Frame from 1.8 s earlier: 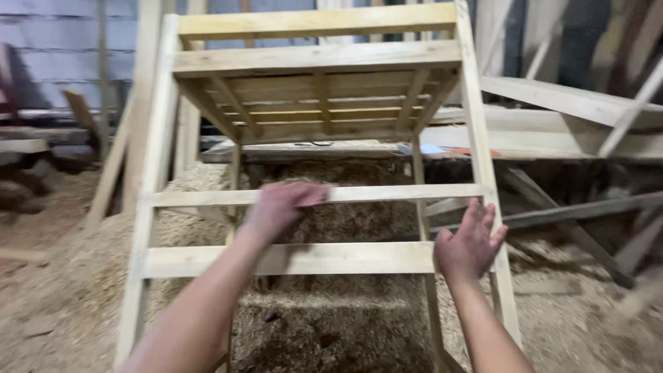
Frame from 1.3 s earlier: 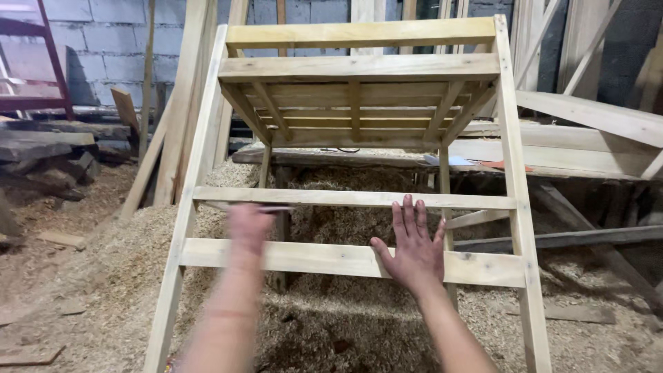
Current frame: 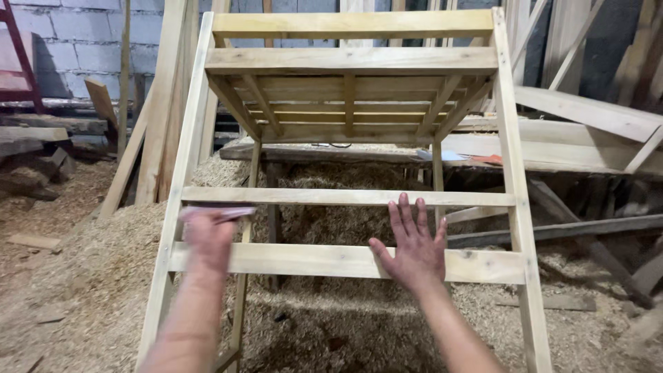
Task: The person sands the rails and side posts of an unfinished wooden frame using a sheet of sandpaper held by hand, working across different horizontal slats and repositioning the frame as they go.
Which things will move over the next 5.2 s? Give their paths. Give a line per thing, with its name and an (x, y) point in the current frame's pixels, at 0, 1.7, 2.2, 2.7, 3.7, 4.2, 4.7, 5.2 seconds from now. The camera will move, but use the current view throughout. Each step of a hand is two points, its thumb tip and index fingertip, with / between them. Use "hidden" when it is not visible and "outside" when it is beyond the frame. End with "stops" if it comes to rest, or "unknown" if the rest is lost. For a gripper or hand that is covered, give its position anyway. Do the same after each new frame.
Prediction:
reddish-pink sandpaper sheet: (218, 213) (336, 198) (449, 201) (435, 200) (443, 206) (334, 199) (431, 188) (410, 194)
left hand: (247, 204)/(248, 196) (346, 212)/(352, 192) (453, 213)/(448, 207) (439, 210)/(437, 199) (432, 203)/(427, 193) (334, 211)/(355, 190) (422, 231)/(447, 228) (420, 226)/(446, 209)
right hand: (371, 240)/(393, 199) (473, 231)/(485, 197) (489, 240)/(511, 203) (484, 244)/(509, 205) (498, 242)/(519, 204) (493, 243)/(515, 205) stops

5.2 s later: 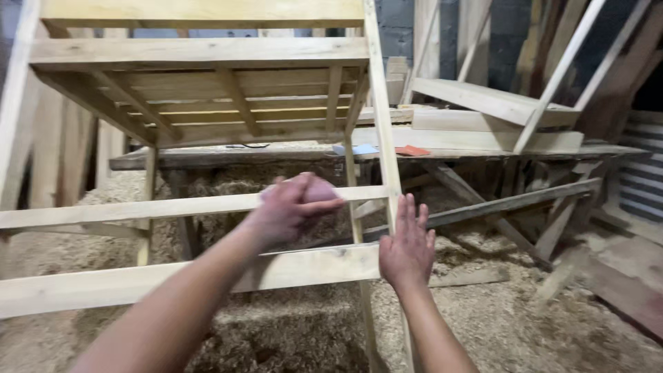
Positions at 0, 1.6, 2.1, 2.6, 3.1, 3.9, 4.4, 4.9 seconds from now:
reddish-pink sandpaper sheet: (309, 193) (224, 199) (215, 197) (245, 188) (148, 198) (82, 193) (79, 190) (157, 194)
left hand: (322, 225)/(345, 205) (234, 223)/(261, 207) (221, 233)/(253, 218) (266, 229)/(268, 198) (172, 209)/(154, 173) (91, 204)/(90, 168) (100, 203)/(98, 162) (140, 220)/(175, 174)
right hand: (389, 237)/(406, 196) (372, 231)/(385, 191) (387, 236)/(392, 191) (279, 239)/(288, 194) (253, 239)/(258, 187) (255, 243)/(255, 191) (255, 245)/(255, 194) (331, 227)/(348, 180)

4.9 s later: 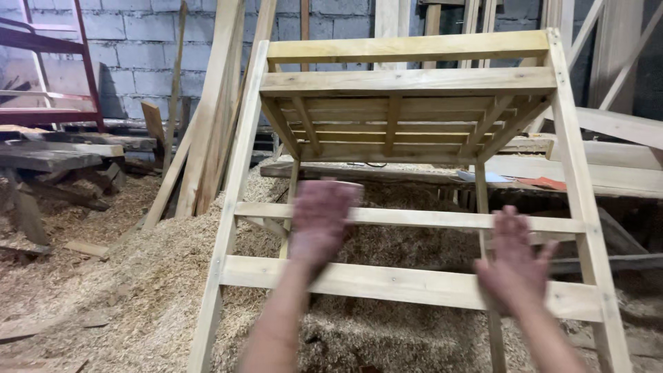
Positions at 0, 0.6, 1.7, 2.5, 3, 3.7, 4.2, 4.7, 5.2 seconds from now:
reddish-pink sandpaper sheet: (327, 203) (443, 213) (355, 232) (354, 235) (358, 236) (261, 221) (295, 226) (251, 227) (265, 216)
left hand: (311, 223)/(344, 187) (454, 237)/(453, 200) (385, 216)/(381, 206) (372, 230)/(356, 209) (370, 232)/(367, 218) (279, 222)/(280, 234) (301, 215)/(286, 212) (297, 221)/(274, 209) (294, 199)/(262, 193)
right hand: (479, 255)/(505, 208) (502, 264)/(527, 216) (496, 263)/(515, 215) (491, 267)/(510, 215) (493, 269)/(509, 215) (500, 264)/(519, 216) (447, 259)/(462, 217) (399, 259)/(391, 214) (399, 261)/(391, 213)

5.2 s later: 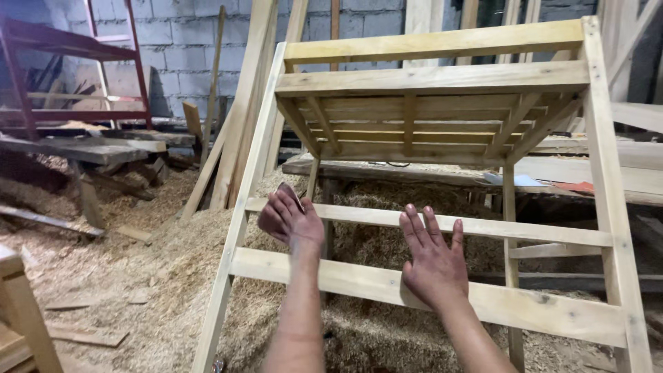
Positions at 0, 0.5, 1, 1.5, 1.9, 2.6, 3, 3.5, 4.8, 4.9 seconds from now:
reddish-pink sandpaper sheet: (281, 211) (270, 205) (285, 223) (287, 226) (286, 225) (256, 223) (258, 217) (290, 228) (233, 226) (243, 226)
left hand: (308, 196)/(279, 189) (292, 192)/(268, 180) (310, 209)/(303, 206) (296, 200)/(279, 184) (292, 205)/(283, 199) (279, 206)/(267, 195) (266, 200)/(254, 196) (310, 212)/(297, 194) (254, 215)/(248, 194) (262, 218)/(265, 202)

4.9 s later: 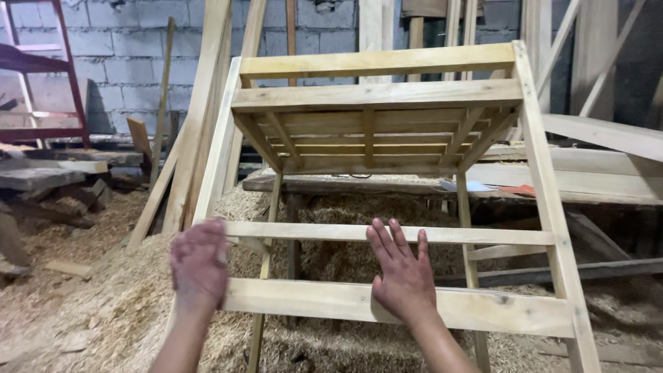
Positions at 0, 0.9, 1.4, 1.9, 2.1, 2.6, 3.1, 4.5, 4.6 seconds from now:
reddish-pink sandpaper sheet: (198, 252) (190, 258) (204, 259) (236, 242) (238, 241) (259, 236) (435, 240) (467, 228) (408, 227)
left hand: (219, 241)/(222, 224) (230, 241)/(227, 233) (232, 239)/(233, 231) (259, 224)/(251, 221) (256, 235)/(256, 235) (274, 231)/(278, 229) (447, 246)/(457, 233) (470, 255)/(497, 242) (423, 261)/(441, 240)
right hand: (380, 278)/(372, 227) (381, 275)/(371, 227) (380, 274)/(370, 229) (382, 275)/(371, 227) (385, 277)/(370, 229) (386, 268)/(387, 227) (477, 281)/(489, 264) (505, 321)/(500, 284) (500, 323)/(496, 287)

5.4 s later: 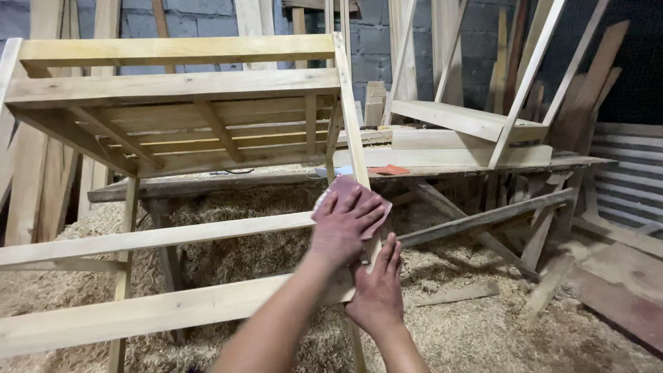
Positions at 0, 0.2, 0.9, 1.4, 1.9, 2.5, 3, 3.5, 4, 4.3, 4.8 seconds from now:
reddish-pink sandpaper sheet: (351, 206) (302, 215) outside (296, 275) (318, 270) (158, 300) (257, 297) (382, 261) (408, 325) (442, 293) (350, 196)
left hand: (358, 230)/(374, 208) (321, 250)/(346, 220) (42, 291)/(48, 285) (303, 277)/(312, 261) (327, 266)/(327, 257) (182, 291)/(177, 272) (282, 316)/(300, 291) (406, 288)/(415, 262) (410, 325)/(412, 321) (342, 231)/(338, 240) (315, 271)/(300, 288)
right hand: (349, 286)/(353, 255) (358, 292)/(354, 266) (344, 280)/(359, 256) (387, 306)/(385, 251) (385, 304)/(389, 247) (385, 305)/(398, 252) (378, 309)/(394, 264) (393, 310)/(399, 297) (391, 305)/(395, 296) (409, 286)/(411, 276) (346, 221)/(348, 181)

